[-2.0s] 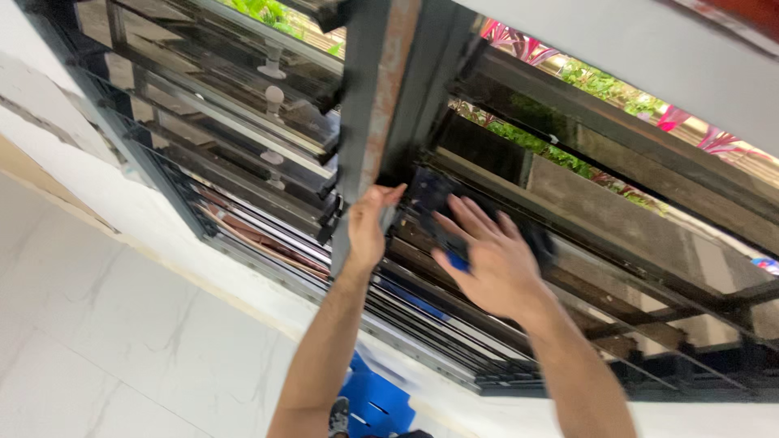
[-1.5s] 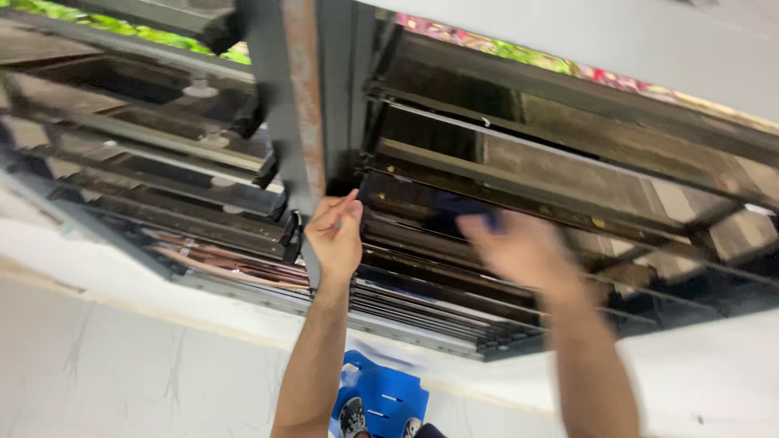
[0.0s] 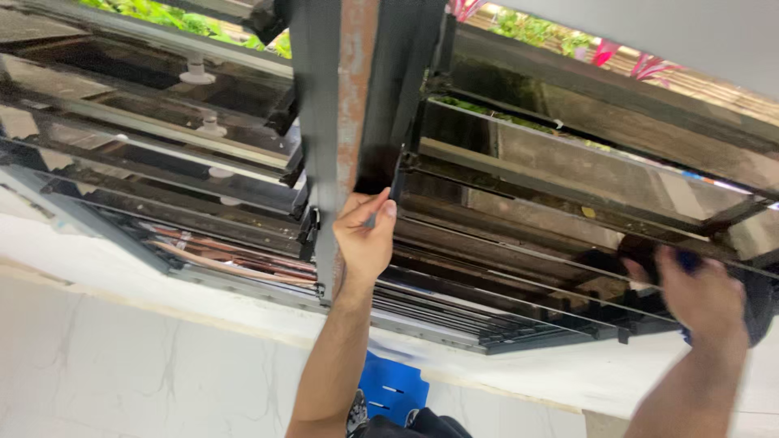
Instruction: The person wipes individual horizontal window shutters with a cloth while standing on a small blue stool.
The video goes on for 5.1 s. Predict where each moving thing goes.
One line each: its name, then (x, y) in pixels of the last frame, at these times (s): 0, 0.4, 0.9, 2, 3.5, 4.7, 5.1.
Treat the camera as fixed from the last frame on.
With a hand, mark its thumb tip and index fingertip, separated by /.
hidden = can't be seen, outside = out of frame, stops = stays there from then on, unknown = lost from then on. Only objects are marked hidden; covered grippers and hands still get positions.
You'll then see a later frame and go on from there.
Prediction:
dark cloth with blue trim: (700, 282) (460, 208) (457, 212) (466, 216) (470, 220) (710, 297) (468, 222)
left hand: (391, 203)/(386, 189) (392, 204)/(388, 188) (391, 208)/(389, 197) (386, 208)/(389, 197) (363, 208)/(383, 211) (376, 211)/(371, 198) (374, 204)/(373, 198)
right hand: (657, 244)/(679, 254) (404, 207)/(420, 208) (387, 225)/(398, 185) (387, 220)/(402, 177) (412, 244)/(409, 206) (658, 269)/(655, 247) (407, 226)/(414, 187)

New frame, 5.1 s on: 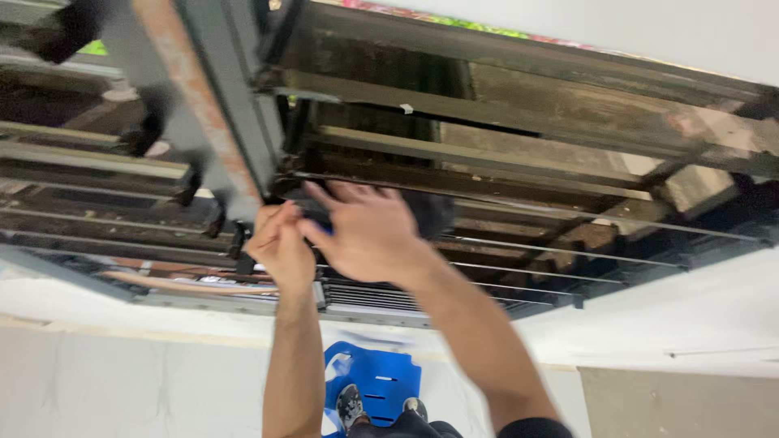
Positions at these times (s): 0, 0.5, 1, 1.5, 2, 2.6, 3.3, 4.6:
dark cloth with blue trim: (383, 212) (647, 246) (435, 216) (385, 205) (438, 214) (383, 215) (375, 211) (511, 228)
left hand: (296, 208)/(295, 201) (293, 213)/(289, 204) (304, 208)/(298, 196) (278, 210)/(305, 200) (309, 212)/(302, 202) stops
right hand: (317, 228)/(323, 185) (568, 217)/(574, 220) (394, 236)/(401, 213) (344, 241)/(338, 199) (414, 227)/(417, 209) (298, 211)/(325, 199) (317, 222)/(337, 208) (492, 230)/(508, 226)

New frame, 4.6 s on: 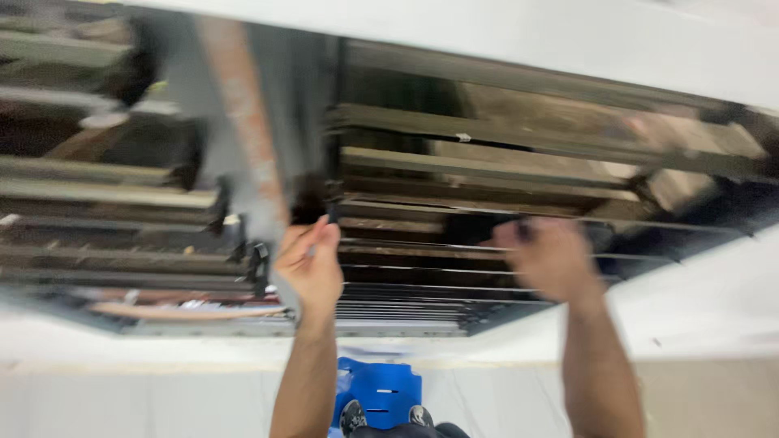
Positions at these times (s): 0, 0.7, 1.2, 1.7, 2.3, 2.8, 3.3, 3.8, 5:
dark cloth with blue trim: (523, 234) (437, 224) (470, 228) (407, 222) (586, 239) (500, 236) (433, 222) (648, 253) (507, 227)
left hand: (333, 228)/(324, 219) (330, 227)/(324, 216) (308, 231)/(322, 229) (299, 230)/(322, 218) (312, 226)/(315, 219) (303, 225)/(323, 228) (289, 226)/(314, 216) (309, 217)/(321, 230) (318, 224)/(327, 236)
right hand: (506, 236)/(519, 231) (408, 227)/(425, 230) (438, 249)/(442, 234) (355, 256)/(346, 215) (537, 226)/(548, 228) (454, 243)/(461, 219) (387, 237)/(394, 203) (584, 235)/(596, 225) (461, 264)/(450, 222)

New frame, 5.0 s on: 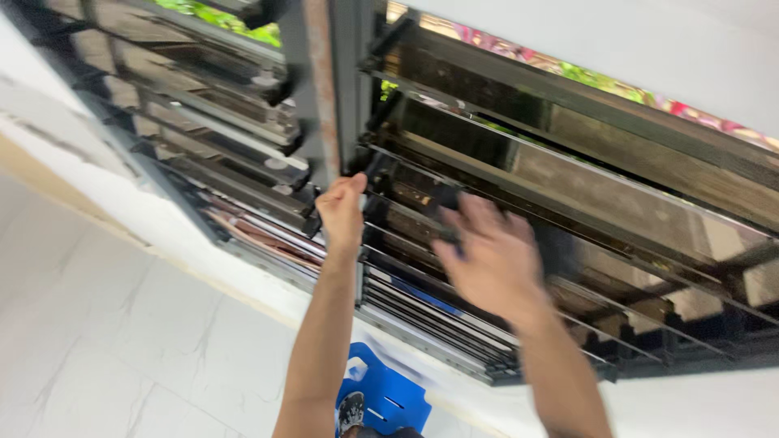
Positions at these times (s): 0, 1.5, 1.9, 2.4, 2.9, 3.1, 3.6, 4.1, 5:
dark cloth with blue trim: (505, 234) (683, 339) (429, 201) (668, 319) (448, 214) (597, 297) (427, 204) (691, 341) (654, 319)
left hand: (359, 179)/(362, 192) (356, 177)/(361, 185) (352, 175)/(358, 184) (355, 180)/(358, 192) (359, 180)/(361, 177) (359, 183)/(359, 178) (355, 179)/(357, 176) (358, 183)/(362, 184) (356, 185)/(359, 182)
right hand: (449, 248)/(457, 211) (615, 288)/(638, 304) (367, 185)/(387, 153) (598, 274)/(611, 287) (400, 211)/(415, 183) (562, 273)/(581, 293) (379, 200)/(397, 170) (624, 291)/(647, 292) (604, 279)/(624, 300)

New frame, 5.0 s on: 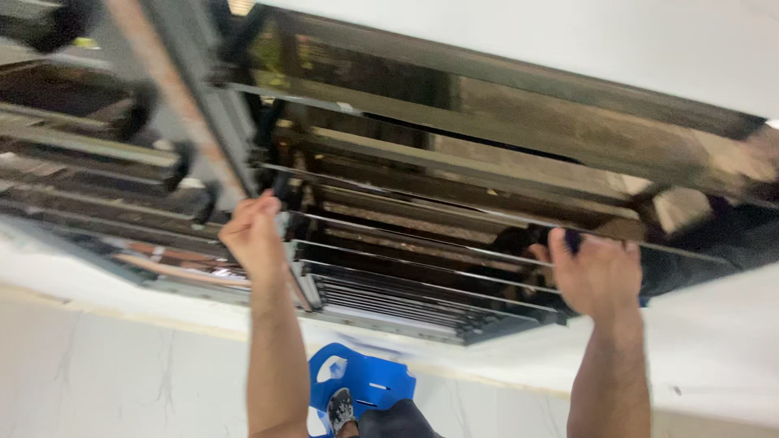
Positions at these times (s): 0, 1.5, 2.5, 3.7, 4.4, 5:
dark cloth with blue trim: (590, 258) (373, 244) (325, 242) (475, 272) (331, 233) (513, 279)
left hand: (270, 203)/(272, 200) (285, 244)/(283, 234) (280, 230)/(281, 222) (288, 230)/(284, 223) stops
right hand: (540, 233)/(562, 245) (331, 247)/(342, 214) (262, 244)/(272, 211) (434, 239)/(459, 250) (277, 224)/(294, 216) (412, 240)/(434, 265)

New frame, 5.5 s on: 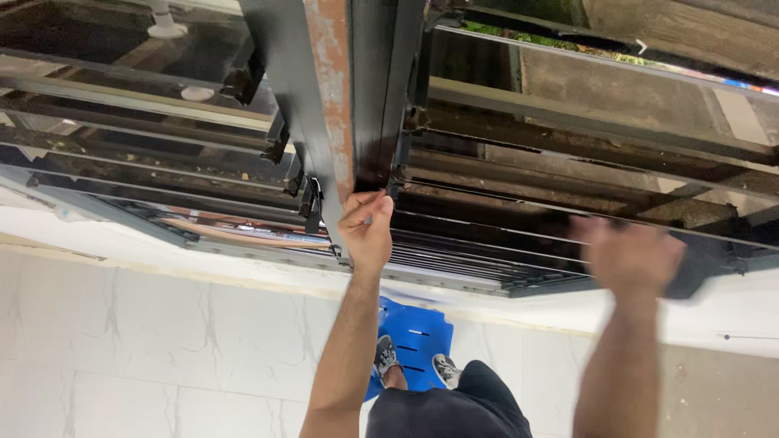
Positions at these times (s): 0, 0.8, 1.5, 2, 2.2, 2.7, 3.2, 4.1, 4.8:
dark cloth with blue trim: (663, 255) (511, 226) (550, 230) (477, 216) (543, 231) (697, 270) (578, 244) (623, 236) (568, 234)
left hand: (389, 201)/(387, 196) (389, 199)/(387, 192) (389, 201)/(387, 195) (382, 204)/(382, 197) (381, 203)/(382, 200) (363, 220)/(372, 216) (372, 219)/(374, 219) (380, 210)/(383, 208) (378, 210)/(383, 208)
right hand: (558, 211)/(578, 237) (451, 205)/(459, 202) (485, 203)/(506, 243) (404, 207)/(418, 207) (486, 221)/(493, 214) (631, 299)/(655, 272) (529, 231)/(531, 218) (576, 214)/(590, 212) (545, 222)/(550, 213)

